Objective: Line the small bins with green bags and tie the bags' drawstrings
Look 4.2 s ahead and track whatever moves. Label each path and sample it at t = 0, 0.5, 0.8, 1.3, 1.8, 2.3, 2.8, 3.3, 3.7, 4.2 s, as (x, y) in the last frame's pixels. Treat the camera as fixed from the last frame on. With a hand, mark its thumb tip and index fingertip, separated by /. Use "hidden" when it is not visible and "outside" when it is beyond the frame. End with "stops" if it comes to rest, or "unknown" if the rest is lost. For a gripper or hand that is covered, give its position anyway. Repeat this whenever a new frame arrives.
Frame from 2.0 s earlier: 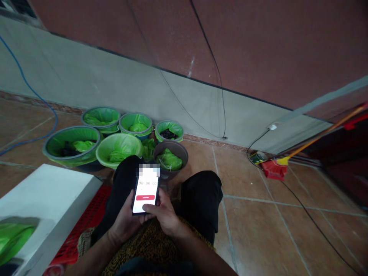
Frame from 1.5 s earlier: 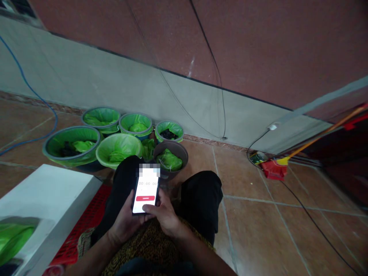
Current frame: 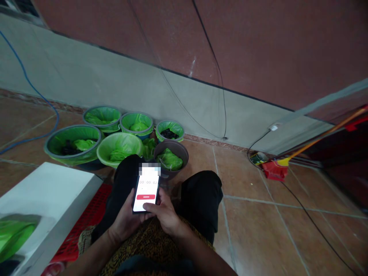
smartphone with lit screen: (147, 189) (147, 188) (147, 189) (146, 189) (120, 183) (58, 199) (63, 197) (70, 194) (75, 191) (77, 192)
left hand: (138, 189)/(154, 188) (139, 189)/(153, 188) (139, 189)/(154, 188) (138, 190)/(153, 189) (110, 188)/(129, 180) (44, 208)/(70, 193) (50, 205)/(75, 191) (61, 201)/(83, 190) (71, 197)/(88, 186) (66, 200)/(89, 188)
right hand: (141, 207)/(148, 190) (141, 207)/(148, 190) (142, 206)/(149, 189) (142, 207)/(148, 190) (149, 196)/(149, 185) (75, 198)/(87, 191) (72, 200)/(78, 201) (78, 197)/(85, 197) (80, 195)/(88, 191) (80, 190)/(83, 194)

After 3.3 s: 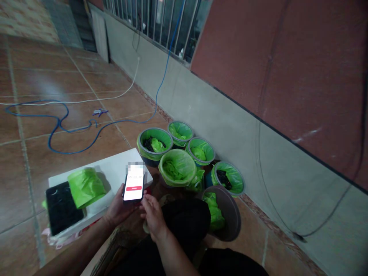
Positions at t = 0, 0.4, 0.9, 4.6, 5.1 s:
green bag with white drawstring: (214, 212) (214, 212) (214, 212) (221, 214) (222, 208)
left hand: (128, 186)/(142, 184) (134, 185)/(146, 183) (130, 184)/(144, 184) (229, 203)/(224, 206) (220, 186)/(220, 186)
right hand: (141, 198)/(142, 196) (142, 195)/(145, 191) (144, 190)/(141, 191) (231, 209)/(229, 208) (248, 211)/(248, 217)

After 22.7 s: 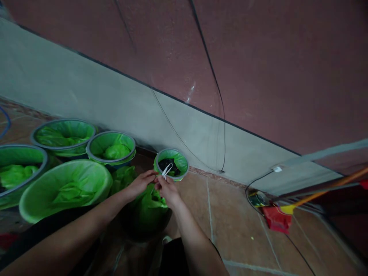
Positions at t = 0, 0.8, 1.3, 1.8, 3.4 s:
green bag with white drawstring: (151, 207) (150, 212) (148, 216) (145, 218) (150, 216)
left hand: (157, 175)/(159, 176) (156, 186)/(155, 192) (161, 199)/(159, 203) (158, 191)/(156, 199) (154, 190)/(154, 192)
right hand: (156, 174)/(156, 183) (169, 168)/(167, 171) (151, 175)/(152, 177) (152, 185)/(152, 190) (159, 188)/(154, 191)

